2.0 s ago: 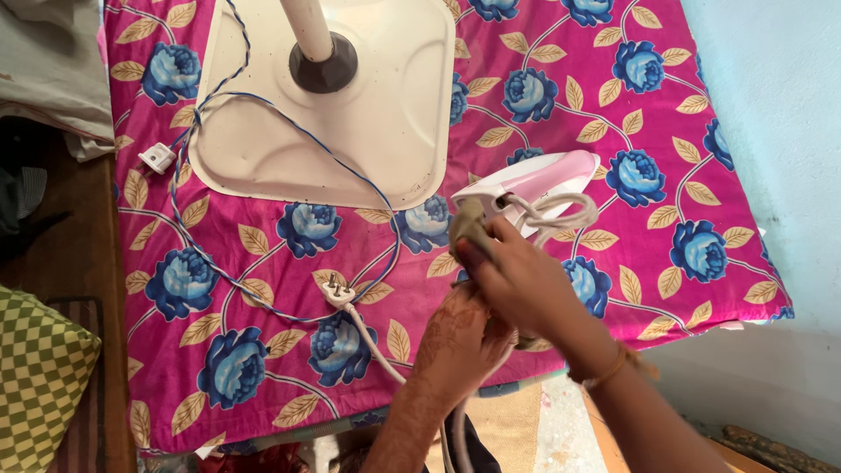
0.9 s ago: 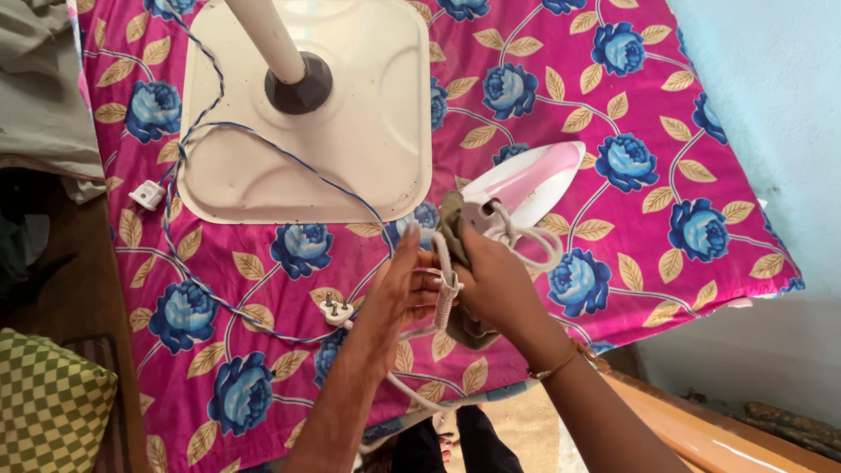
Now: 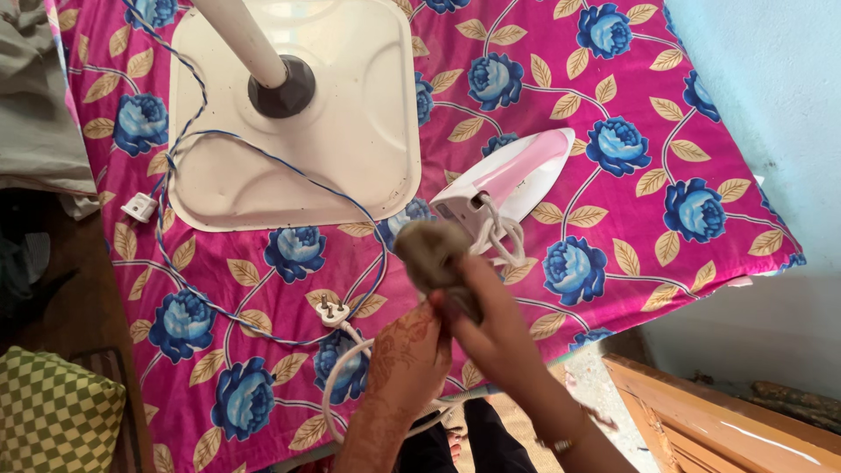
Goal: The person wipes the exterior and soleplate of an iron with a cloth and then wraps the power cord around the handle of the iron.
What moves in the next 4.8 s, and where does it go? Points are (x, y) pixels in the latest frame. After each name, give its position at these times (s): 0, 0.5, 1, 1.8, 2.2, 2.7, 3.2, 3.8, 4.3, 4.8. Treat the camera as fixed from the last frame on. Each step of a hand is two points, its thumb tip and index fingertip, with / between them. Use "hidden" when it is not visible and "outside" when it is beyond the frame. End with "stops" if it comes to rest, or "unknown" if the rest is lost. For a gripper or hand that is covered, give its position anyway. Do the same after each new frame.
olive green cloth: (436, 260) (452, 248) (451, 271) (539, 297) (540, 280) (559, 254) (533, 272) (526, 271) (538, 263) (569, 285)
white iron power cord: (427, 305) (442, 292) (426, 299) (471, 255) (490, 263) (473, 261) (484, 247) (487, 253) (490, 240) (475, 264)
left hand: (452, 322)/(446, 315) (441, 314)/(438, 288) (419, 333)/(414, 306) (464, 254)/(462, 252) (461, 265)/(472, 250) (428, 296)/(435, 272) (462, 242)/(475, 232) (463, 241)/(471, 228) (488, 234)/(477, 229) (457, 251)/(459, 231)
right hand: (448, 294)/(456, 258) (468, 275)/(458, 249) (484, 273)/(467, 241) (549, 292)/(544, 274) (546, 257)/(532, 257) (567, 218)/(545, 223) (526, 233)/(514, 245) (517, 251)/(507, 242) (533, 259)/(534, 239) (551, 220)/(526, 241)

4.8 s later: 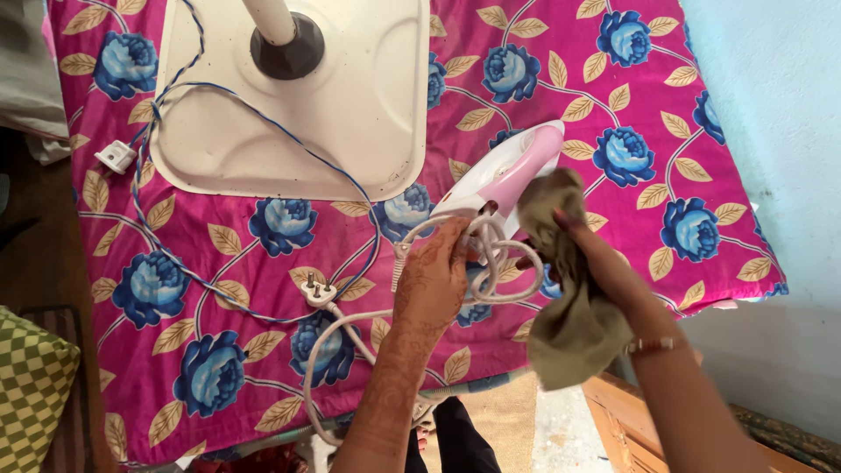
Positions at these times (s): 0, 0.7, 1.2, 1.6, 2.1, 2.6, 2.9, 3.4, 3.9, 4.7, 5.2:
olive green cloth: (572, 289) (627, 317) (578, 262) (533, 257) (638, 275) (493, 262) (613, 241) (522, 237) (670, 198) (464, 260) (708, 184)
white iron power cord: (484, 256) (495, 262) (495, 266) (499, 293) (514, 285) (490, 310) (499, 285) (490, 304) (508, 269) (516, 303) (539, 256)
left hand: (466, 241)/(470, 220) (459, 235)/(462, 225) (496, 258)/(477, 256) (516, 254)/(487, 254) (503, 242)/(492, 251) (495, 266)/(483, 247) (487, 262)/(476, 242) (473, 262)/(467, 249) (457, 265)/(455, 247) (469, 278)/(456, 243) (466, 274)/(462, 255)
right hand: (562, 220)/(533, 239) (592, 306)/(587, 294) (553, 267)/(549, 256) (518, 284)/(515, 246) (617, 297)/(631, 272) (532, 281)/(518, 245) (618, 254)/(617, 237) (549, 264)/(541, 223) (660, 179)/(667, 167) (503, 252)/(477, 224) (717, 188)/(718, 161)

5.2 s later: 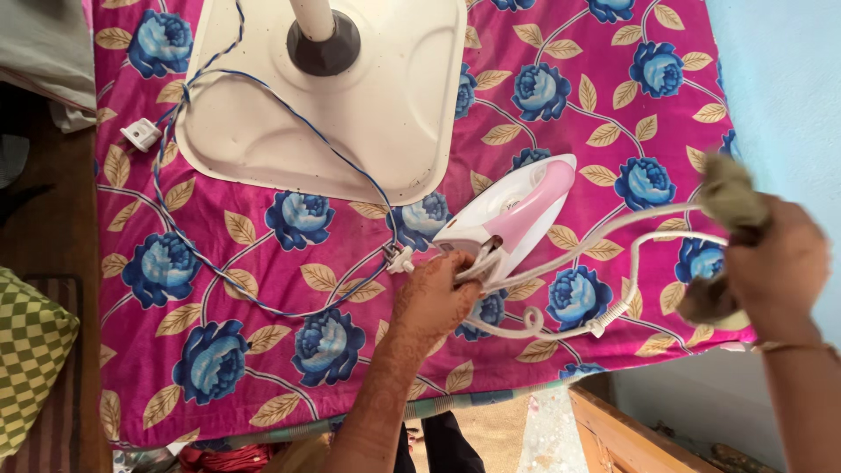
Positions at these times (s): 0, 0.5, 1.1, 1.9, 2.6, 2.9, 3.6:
olive green cloth: (727, 223) (556, 275) (705, 362) (749, 355) (558, 340) (530, 355) (536, 340)
white iron power cord: (552, 276) (526, 314) (549, 307) (513, 304) (493, 311) (487, 315) (483, 323)
left hand: (479, 286)/(476, 266) (471, 284)/(466, 258) (463, 282)/(468, 246) (410, 322)/(421, 310) (462, 379)/(485, 341) (458, 327)/(446, 308) (430, 307)/(429, 278)
right hand: (735, 229)/(739, 202) (588, 298)/(571, 257) (690, 369)/(675, 310) (735, 302)/(742, 294) (535, 327)/(546, 331) (518, 318)/(507, 315) (530, 300)/(527, 308)

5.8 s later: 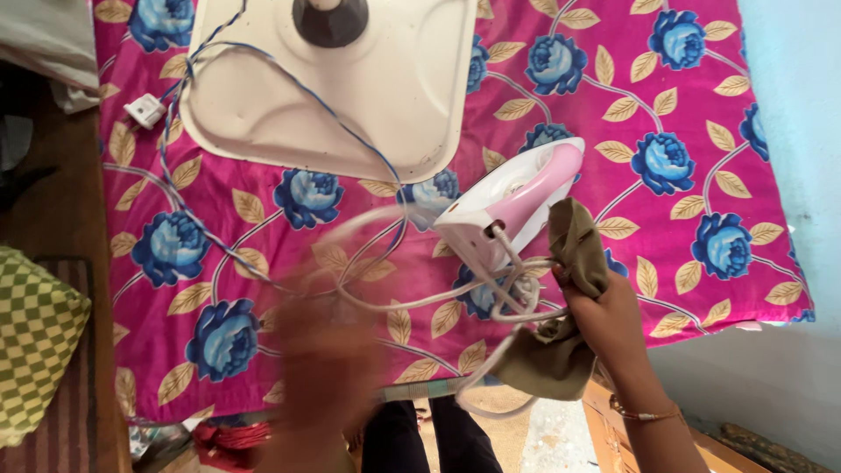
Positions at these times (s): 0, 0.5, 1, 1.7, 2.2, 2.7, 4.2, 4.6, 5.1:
olive green cloth: (562, 309) (562, 310) (573, 313) (577, 293) (579, 309) (587, 293) (557, 238) (559, 284) (550, 310)
white iron power cord: (453, 292) (409, 217) (407, 258) (396, 236) (415, 247) (413, 242) (383, 298) (389, 296) (388, 278)
left hand: (353, 308)/(344, 266) (483, 274)/(536, 262) (310, 224)/(313, 208) (466, 265)/(481, 252) (388, 193)/(394, 157) (470, 267)/(471, 252) (557, 299)/(545, 268) (557, 309)/(551, 260) (544, 265)/(512, 229)
right hand: (557, 275)/(560, 283) (553, 274)/(555, 280) (563, 277)/(561, 279) (565, 267)/(565, 277) (576, 274)/(570, 278) (581, 266)/(583, 281) (565, 265)/(543, 248) (564, 271)/(539, 261) (542, 304)/(528, 280)

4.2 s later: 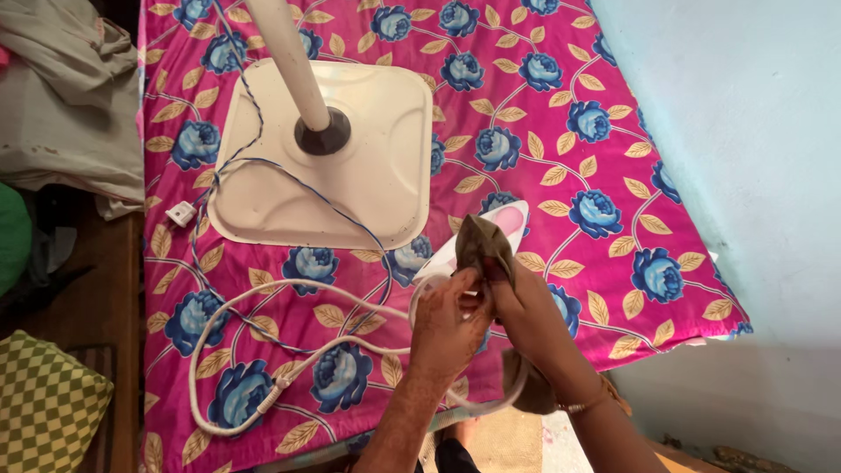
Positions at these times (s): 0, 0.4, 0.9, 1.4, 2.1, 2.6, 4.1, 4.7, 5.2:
olive green cloth: (489, 256) (501, 294) (500, 317) (479, 326) (492, 329) (481, 322) (509, 337) (475, 307) (493, 305)
white iron power cord: (368, 313) (373, 312) (371, 296) (411, 287) (416, 281) (412, 307) (413, 291) (323, 311) (363, 305)
left hand: (495, 300)/(486, 280) (494, 305)/(485, 271) (474, 269)/(452, 249) (403, 247)/(375, 230) (367, 248)/(377, 231) (399, 270)/(413, 248) (365, 292)/(371, 278) (425, 315)/(425, 304) (309, 299)/(308, 281)
right hand: (495, 273)/(483, 266) (501, 282)/(486, 279) (492, 312)/(481, 296) (482, 317)/(470, 301) (482, 311)/(473, 306) (483, 317)/(467, 302) (505, 334)/(495, 321) (487, 335)/(481, 320) (504, 337)/(495, 317)

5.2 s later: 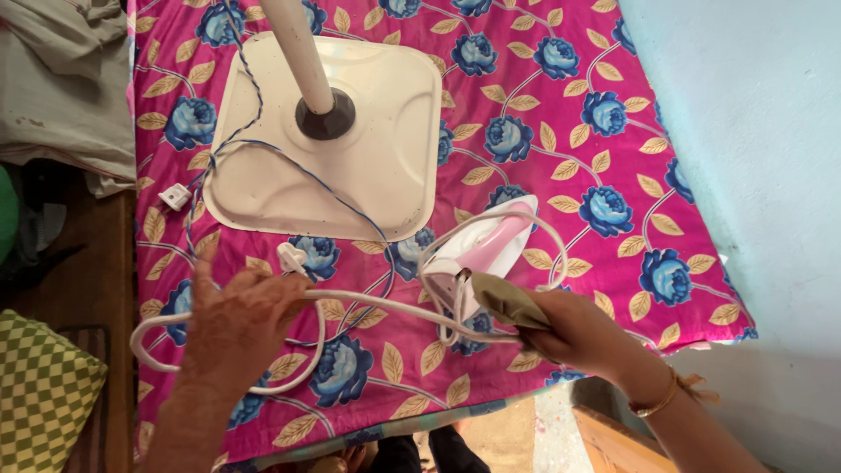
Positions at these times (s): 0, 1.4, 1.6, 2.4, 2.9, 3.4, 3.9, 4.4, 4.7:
olive green cloth: (510, 305) (533, 297) (638, 253) (474, 309) (491, 319) (495, 306) (492, 292) (466, 291) (457, 270)
white iron power cord: (374, 302) (378, 296) (383, 303) (351, 302) (410, 312) (367, 315) (355, 318) (325, 326) (372, 303)
left hand: (318, 296)/(316, 275) (371, 307)/(363, 294) (380, 312)/(376, 297) (453, 315)/(455, 282) (405, 335)/(413, 299) (458, 351)/(450, 343) (464, 331)/(456, 320) (443, 335)/(432, 323) (361, 324)/(364, 303)
right hand: (521, 338)/(512, 317) (525, 329)/(511, 277) (597, 291)/(590, 253) (479, 337)/(469, 303) (528, 335)/(498, 303) (522, 326)/(498, 293) (521, 307)/(491, 277) (498, 308)/(465, 270) (482, 289)/(461, 258)

